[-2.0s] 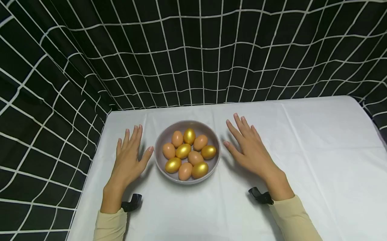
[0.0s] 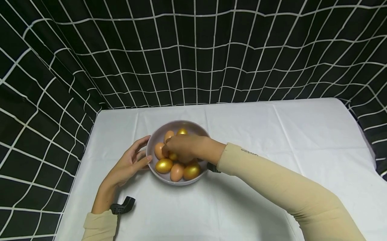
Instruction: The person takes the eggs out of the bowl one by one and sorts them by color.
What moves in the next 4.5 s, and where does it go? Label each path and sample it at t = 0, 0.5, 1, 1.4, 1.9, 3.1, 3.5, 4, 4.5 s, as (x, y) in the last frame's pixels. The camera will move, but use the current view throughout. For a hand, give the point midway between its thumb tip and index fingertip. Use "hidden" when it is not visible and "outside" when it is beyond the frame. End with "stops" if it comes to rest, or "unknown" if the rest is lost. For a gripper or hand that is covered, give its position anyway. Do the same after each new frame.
golden egg: (174, 155) (171, 153) (191, 132) (211, 124) (219, 132) (219, 135) (218, 135) hidden hidden
right hand: (183, 155) (181, 153) (198, 132) (217, 122) (224, 129) (223, 134) (221, 130) (202, 128) (191, 138)

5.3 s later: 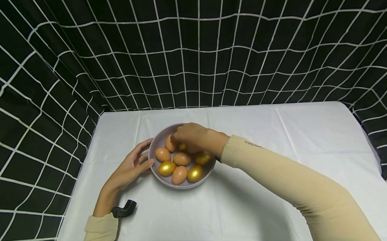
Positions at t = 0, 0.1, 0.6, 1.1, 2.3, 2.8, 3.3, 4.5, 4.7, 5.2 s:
golden egg: (183, 145) (183, 146) (181, 148) (181, 146) (215, 126) (229, 127) (234, 131) (234, 137) stops
right hand: (191, 144) (192, 145) (189, 149) (190, 146) (222, 126) (234, 126) (239, 129) (238, 133) stops

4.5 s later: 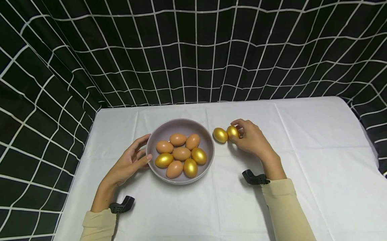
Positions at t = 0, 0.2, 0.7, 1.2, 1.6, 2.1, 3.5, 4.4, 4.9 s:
golden egg: (199, 156) (199, 156) (199, 156) (199, 156) (199, 156) (199, 156) hidden (192, 145) (206, 131)
right hand: (236, 130) (236, 130) (235, 128) (236, 126) (226, 125) (207, 134) (203, 156) (200, 143) (213, 131)

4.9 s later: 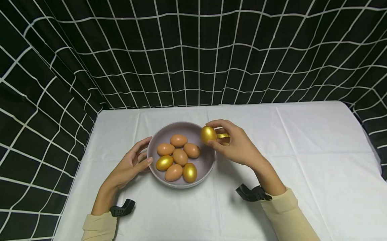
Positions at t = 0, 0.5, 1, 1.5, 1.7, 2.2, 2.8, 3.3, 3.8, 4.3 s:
golden egg: (208, 135) (228, 126) (240, 125) (246, 129) (247, 131) (247, 134) stops
right hand: (215, 134) (232, 126) (243, 124) (249, 127) (249, 128) (249, 131) (248, 132) (249, 128) (236, 125) (206, 133)

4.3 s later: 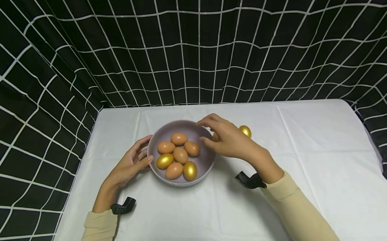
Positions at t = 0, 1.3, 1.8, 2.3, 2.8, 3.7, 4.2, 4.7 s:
golden egg: (165, 161) (164, 168) (167, 166) (167, 162) (173, 147) (205, 132) (221, 128) (242, 123)
right hand: (206, 131) (177, 165) (175, 164) (178, 160) (181, 147) (211, 132) (227, 128) (246, 122)

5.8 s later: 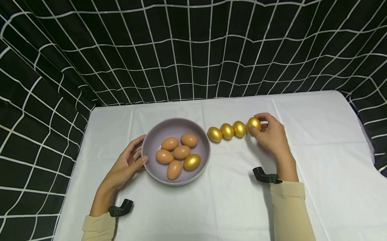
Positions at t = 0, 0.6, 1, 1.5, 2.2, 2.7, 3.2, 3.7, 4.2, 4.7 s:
right hand: (256, 122) (254, 123) (254, 123) (256, 119) (224, 122) (198, 141) (194, 160) (196, 163) (199, 161) (199, 157)

